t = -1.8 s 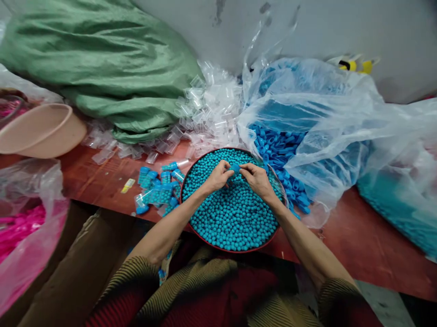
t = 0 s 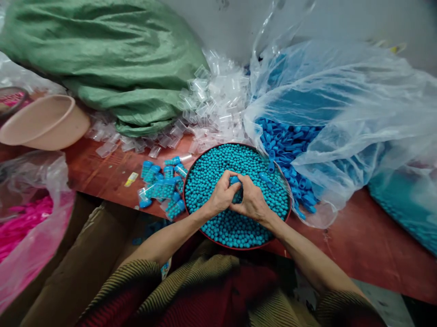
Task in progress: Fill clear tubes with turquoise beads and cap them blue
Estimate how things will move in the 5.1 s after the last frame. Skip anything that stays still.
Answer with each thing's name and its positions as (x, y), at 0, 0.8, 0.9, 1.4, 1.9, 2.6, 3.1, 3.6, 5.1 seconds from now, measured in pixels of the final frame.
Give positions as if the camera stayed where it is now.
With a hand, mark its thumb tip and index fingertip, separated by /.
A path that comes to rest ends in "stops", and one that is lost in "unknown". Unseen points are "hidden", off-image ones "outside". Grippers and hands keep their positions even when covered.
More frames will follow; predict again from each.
clear tube of turquoise beads: (236, 193) (178, 184) hidden hidden hidden hidden hidden hidden hidden
blue cap: (234, 182) (181, 177) hidden hidden hidden hidden hidden hidden hidden
pile of blue-capped bead tubes: (163, 186) (163, 186) (163, 186) (163, 186) (154, 190) (125, 209) (161, 248) stops
left hand: (240, 183)/(239, 179) (184, 180)/(184, 172) (170, 182)/(165, 170) (214, 187)/(213, 173) (186, 168)/(175, 154) (135, 214)/(137, 205) (153, 172)/(145, 163) (140, 231)/(135, 223) (203, 130)/(202, 130)
right hand: (227, 200)/(233, 175) (232, 226)/(225, 206) (235, 240)/(223, 226) (229, 205)/(222, 197) (236, 193)/(227, 189) (238, 192)/(231, 189) (239, 191)/(234, 189) (240, 192)/(234, 191) (223, 124)/(223, 119)

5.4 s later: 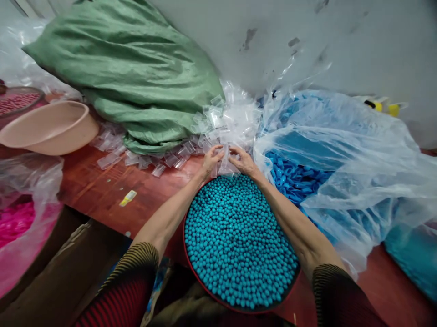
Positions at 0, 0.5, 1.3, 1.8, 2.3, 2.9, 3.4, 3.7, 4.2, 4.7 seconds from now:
handful of empty clear tubes: (226, 161) (237, 181) (236, 191) (242, 184) stops
left hand: (225, 151)/(223, 147) (241, 189)/(242, 176) (226, 169)/(226, 166) (227, 191)/(222, 182) (223, 192)/(220, 189) (239, 232)/(230, 219) (200, 235)/(195, 224) (224, 239)/(226, 222) (222, 232)/(222, 217) (228, 239)/(232, 209)
right hand: (229, 158)/(227, 149) (241, 186)/(236, 175) (241, 204)/(233, 195) (244, 202)/(243, 206) (235, 241)/(231, 236) (233, 238)/(229, 246) (199, 212)/(196, 207) (227, 223)/(219, 218) (217, 193)/(216, 194) (240, 216)/(232, 212)

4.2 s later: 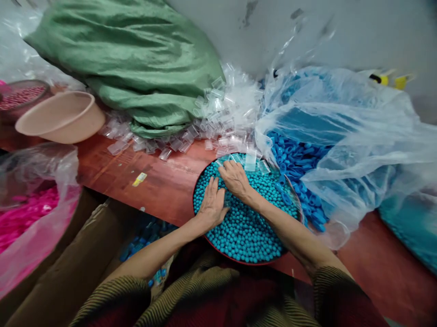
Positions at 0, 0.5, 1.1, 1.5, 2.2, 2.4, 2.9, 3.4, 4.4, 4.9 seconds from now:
blue cap: hidden hidden hidden hidden hidden hidden hidden hidden (261, 203) (256, 190)
left hand: (226, 205)/(226, 192) (232, 211)/(235, 184) (236, 207)/(234, 185) (236, 208)/(238, 181) (212, 204)/(216, 189) (220, 203)/(221, 185) (242, 199)/(235, 179) (251, 203)/(242, 173) (241, 198)/(240, 195) (243, 200)/(242, 194)
right hand: (221, 171)/(220, 172) (243, 190)/(235, 188) (239, 183)/(233, 177) (244, 187)/(235, 184) (259, 184)/(255, 178) (256, 177)/(251, 176) (251, 167)/(242, 170) (265, 182)/(262, 175) (265, 207)/(264, 206) (257, 195)/(251, 185)

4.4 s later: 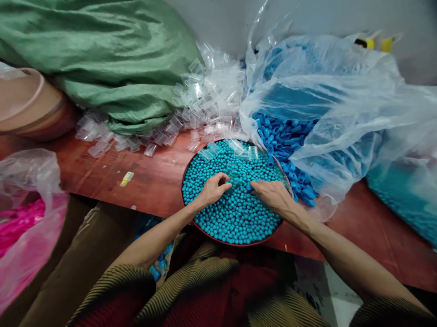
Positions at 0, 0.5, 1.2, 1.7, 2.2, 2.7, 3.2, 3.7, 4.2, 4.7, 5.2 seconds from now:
clear tube of turquoise beads: (227, 183) (230, 184) (230, 188) (232, 192) (237, 192) (218, 197) (159, 183) stops
blue cap: (251, 187) (244, 175) (234, 181) (235, 187) (236, 183) (217, 188) (162, 175) stops
blue cap: hidden hidden hidden hidden hidden hidden hidden hidden (256, 187) (256, 174) (253, 180)
left hand: (231, 185)/(230, 182) (232, 186)/(231, 180) (235, 189)/(236, 174) (237, 192)/(240, 183) (237, 190)/(240, 174) (217, 193)/(219, 183) (207, 181)/(206, 175) (234, 185)/(235, 176) (235, 185)/(234, 181) (240, 182)/(237, 180) (231, 185)/(231, 186)
right hand: (255, 190)/(255, 190) (245, 180)/(240, 170) (240, 183)/(234, 183) (246, 186)/(241, 174) (228, 201)/(234, 175) (221, 208)/(222, 186) (271, 157)/(275, 152) (264, 166)/(263, 165) (255, 190)/(259, 190) (255, 176)/(251, 170) (255, 181)/(251, 179)

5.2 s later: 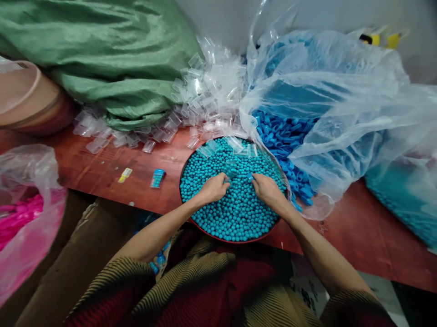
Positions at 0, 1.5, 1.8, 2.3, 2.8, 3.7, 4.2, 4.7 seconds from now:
clear tube of turquoise beads: (229, 180) (233, 185) (233, 186) (232, 191) (232, 190) (224, 195) (171, 178) (171, 178)
blue cap: (251, 179) (237, 177) (237, 180) (234, 185) (234, 184) (222, 184) (174, 171) (174, 171)
handful of blue caps: hidden hidden hidden hidden hidden hidden (279, 133) (258, 151)
left hand: (229, 184)/(228, 184) (238, 187)/(237, 171) (238, 188)/(237, 171) (238, 190)/(238, 181) (236, 190)/(235, 179) (228, 188)/(229, 183) (166, 171)/(159, 162) (232, 179)/(233, 171)
right hand: (253, 179)/(249, 178) (243, 180)/(239, 180) (242, 183)/(239, 183) (241, 190)/(237, 191) (242, 183)/(238, 170) (215, 204)/(220, 178) (273, 128)/(275, 126) (259, 149)/(257, 149)

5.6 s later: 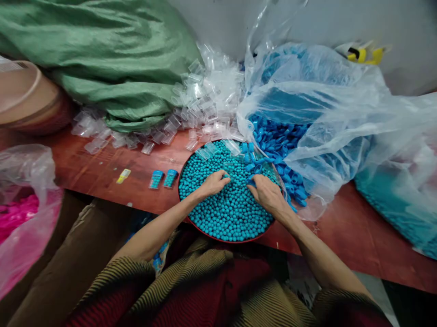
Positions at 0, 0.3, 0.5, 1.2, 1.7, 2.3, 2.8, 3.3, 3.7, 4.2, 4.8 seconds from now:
clear tube of turquoise beads: (227, 178) (228, 178) (226, 181) (228, 184) (225, 189) (228, 194) (224, 199) (196, 194) (174, 190) stops
blue cap: (250, 183) (233, 172) (232, 174) (232, 178) (228, 182) (228, 185) (223, 188) (196, 192) (172, 196) stops
blue cap: hidden hidden hidden hidden hidden hidden hidden hidden (248, 177) (241, 168) (233, 173)
left hand: (229, 178)/(229, 180) (231, 179)/(231, 179) (233, 181)/(232, 174) (233, 183)/(232, 170) (231, 185)/(230, 177) (230, 190)/(231, 175) (230, 190)/(229, 187) (185, 173)/(182, 166) (228, 176)/(224, 168) (230, 176)/(229, 173) (232, 179)/(233, 171)
right hand: (248, 185)/(249, 184) (238, 176)/(232, 170) (237, 180)/(230, 172) (239, 181)/(234, 177) (234, 187)/(232, 181) (218, 208)/(226, 173) (213, 204)/(219, 180) (250, 172)/(260, 171) (253, 180)/(249, 181) (243, 171)/(239, 167) (238, 175)/(233, 175)

